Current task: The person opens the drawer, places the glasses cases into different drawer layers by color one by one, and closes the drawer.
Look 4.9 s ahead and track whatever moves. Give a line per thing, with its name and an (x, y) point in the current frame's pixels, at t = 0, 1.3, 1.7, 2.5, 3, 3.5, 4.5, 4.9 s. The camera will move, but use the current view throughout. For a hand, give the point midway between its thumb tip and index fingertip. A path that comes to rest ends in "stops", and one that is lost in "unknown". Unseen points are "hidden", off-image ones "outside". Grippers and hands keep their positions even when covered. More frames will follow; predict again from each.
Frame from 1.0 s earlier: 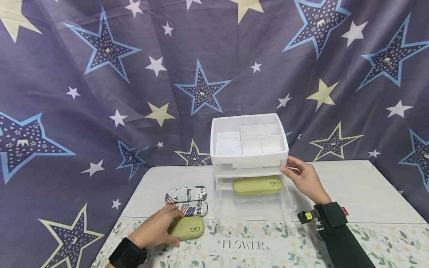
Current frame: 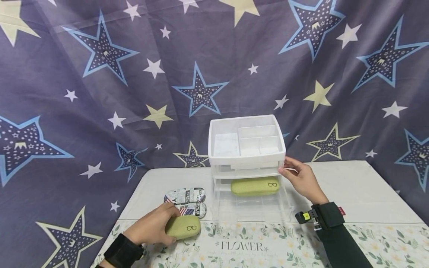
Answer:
green glasses case: (179, 228) (182, 189) (199, 185) (238, 185) (254, 190) (260, 195) (260, 200) (259, 200)
left hand: (171, 227) (174, 190) (190, 185) (228, 185) (242, 190) (249, 196) (250, 200) (250, 200)

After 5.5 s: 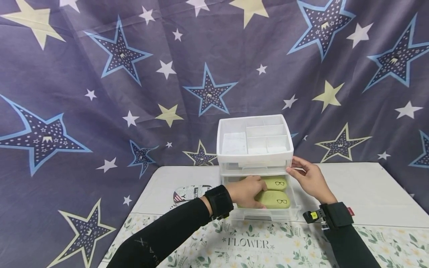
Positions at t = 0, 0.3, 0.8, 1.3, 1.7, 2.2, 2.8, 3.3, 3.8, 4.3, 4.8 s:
clear plastic drawer: (259, 205) (259, 205) (259, 205) (259, 205) (258, 203) (259, 202) (259, 202) (258, 202) (257, 198) (257, 195) (256, 192)
left hand: (257, 198) (257, 198) (262, 195) (261, 212) (257, 212) (256, 211) (256, 210) (256, 209) (254, 205) (253, 201) (252, 197)

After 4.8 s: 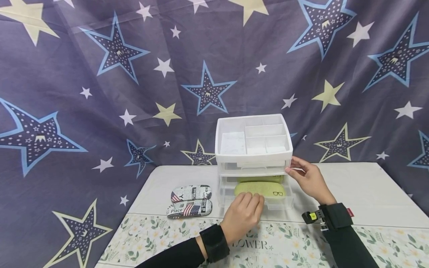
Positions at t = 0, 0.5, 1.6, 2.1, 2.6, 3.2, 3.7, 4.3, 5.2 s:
clear plastic drawer: (255, 192) (255, 189) (254, 183) stops
clear plastic drawer: hidden hidden (264, 194) (264, 194) (264, 194) (264, 194) (262, 192) (258, 192) (255, 192)
left hand: (251, 197) (250, 194) (251, 181) (251, 178) (251, 178) (251, 182) (250, 187) stops

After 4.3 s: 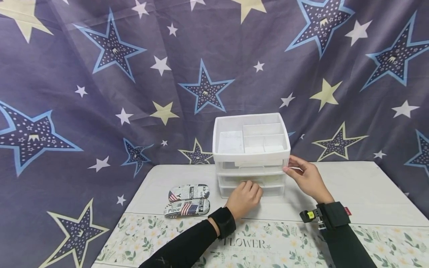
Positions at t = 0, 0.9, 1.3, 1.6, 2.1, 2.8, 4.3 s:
clear plastic drawer: (256, 191) (253, 191) (253, 192) (252, 192) (252, 193) (252, 195) (254, 203)
left hand: (248, 187) (250, 188) (251, 189) (251, 190) (249, 190) (250, 193) (253, 209)

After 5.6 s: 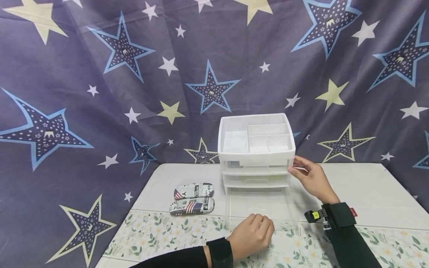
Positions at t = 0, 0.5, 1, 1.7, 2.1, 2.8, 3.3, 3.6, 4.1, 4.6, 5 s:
left hand: (260, 221) (260, 221) (255, 225) (213, 196) (201, 197) (192, 204) (190, 206) (191, 208) (190, 209) (191, 208) (191, 201)

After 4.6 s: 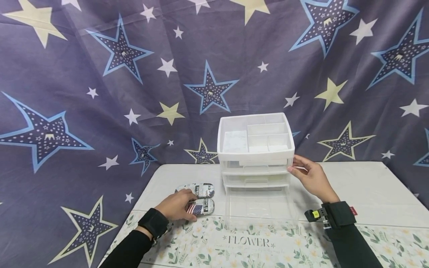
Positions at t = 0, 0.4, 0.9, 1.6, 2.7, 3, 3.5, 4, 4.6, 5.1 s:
flag and newsprint glasses case: (193, 207) (195, 201) (200, 191) (224, 187) (257, 195) (258, 199) (256, 203) (256, 205) stops
left hand: (191, 208) (192, 202) (199, 193) (221, 189) (250, 195) (250, 200) (249, 204) (248, 207) (244, 208) (235, 209)

